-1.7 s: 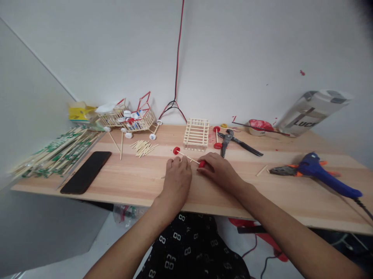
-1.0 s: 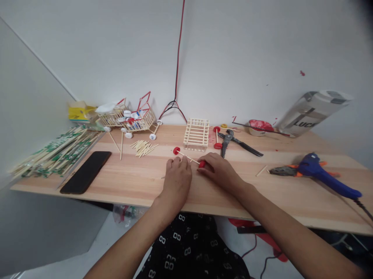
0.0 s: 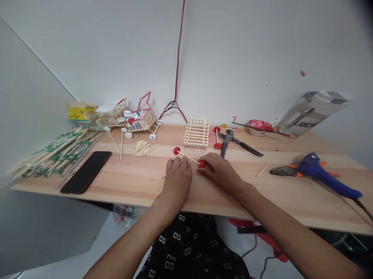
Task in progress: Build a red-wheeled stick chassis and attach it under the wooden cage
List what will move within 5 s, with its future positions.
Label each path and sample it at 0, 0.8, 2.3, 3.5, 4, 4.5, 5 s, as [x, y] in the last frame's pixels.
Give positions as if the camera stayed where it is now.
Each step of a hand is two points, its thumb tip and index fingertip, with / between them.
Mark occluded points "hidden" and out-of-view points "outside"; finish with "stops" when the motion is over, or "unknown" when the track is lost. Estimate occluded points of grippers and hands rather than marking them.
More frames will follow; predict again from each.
right hand: [199, 168]/[199, 164] [199, 169]/[198, 164] [199, 169]/[199, 164] [200, 168]/[195, 157] [198, 170]/[191, 159] stops

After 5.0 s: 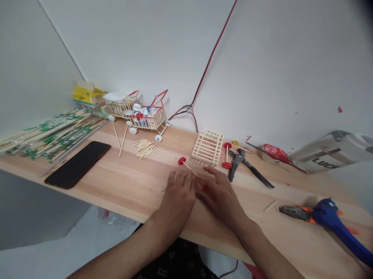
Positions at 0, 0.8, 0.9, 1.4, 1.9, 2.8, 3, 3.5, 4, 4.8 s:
right hand: [200, 190]/[197, 175] [195, 187]/[191, 170] [195, 188]/[192, 170] [194, 189]/[191, 171] [199, 188]/[197, 171] [199, 190]/[196, 176] [199, 190]/[195, 176] [200, 188]/[199, 176] [200, 189]/[197, 177] [202, 187]/[204, 183]

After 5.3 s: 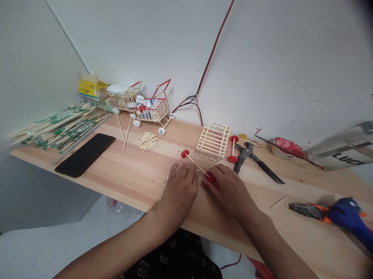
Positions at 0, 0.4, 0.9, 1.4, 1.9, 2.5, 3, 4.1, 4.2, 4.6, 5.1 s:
right hand: [206, 180]/[206, 178] [205, 179]/[206, 178] [205, 179]/[205, 177] [206, 180]/[206, 178] [206, 180]/[205, 178] [206, 180]/[205, 172] [204, 183]/[200, 170] [201, 184]/[196, 164] [200, 184]/[196, 163] [200, 184]/[195, 163] [202, 187]/[200, 166]

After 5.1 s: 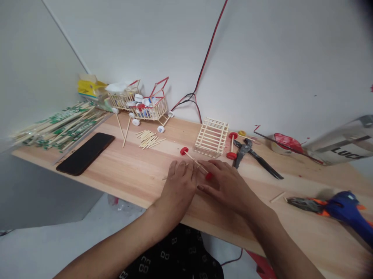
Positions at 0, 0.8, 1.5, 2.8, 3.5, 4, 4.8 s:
right hand: [201, 184]/[198, 163] [203, 187]/[197, 167] [207, 180]/[204, 165] [202, 169]/[205, 173] [201, 172]/[204, 174] stops

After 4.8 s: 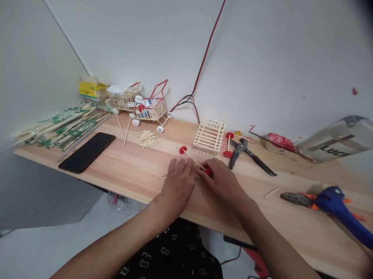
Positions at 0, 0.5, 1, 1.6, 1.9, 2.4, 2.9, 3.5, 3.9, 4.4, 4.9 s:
left hand: [190, 176]/[195, 163] [190, 175]/[194, 163] [190, 176]/[194, 163] [190, 174]/[195, 164] [189, 173]/[195, 165] [178, 160]/[188, 155] [173, 148]/[177, 144] [161, 179]/[169, 172] [168, 191]/[174, 185] [170, 191]/[177, 187] [171, 192]/[177, 187]
right hand: [199, 170]/[201, 171] [203, 164]/[204, 174] [204, 163]/[206, 174] [204, 163]/[207, 174] [205, 163]/[207, 174] [206, 162]/[207, 174] [205, 162]/[209, 174] [207, 162]/[208, 174] [208, 161]/[208, 173] [208, 163]/[206, 170] [208, 163]/[207, 173]

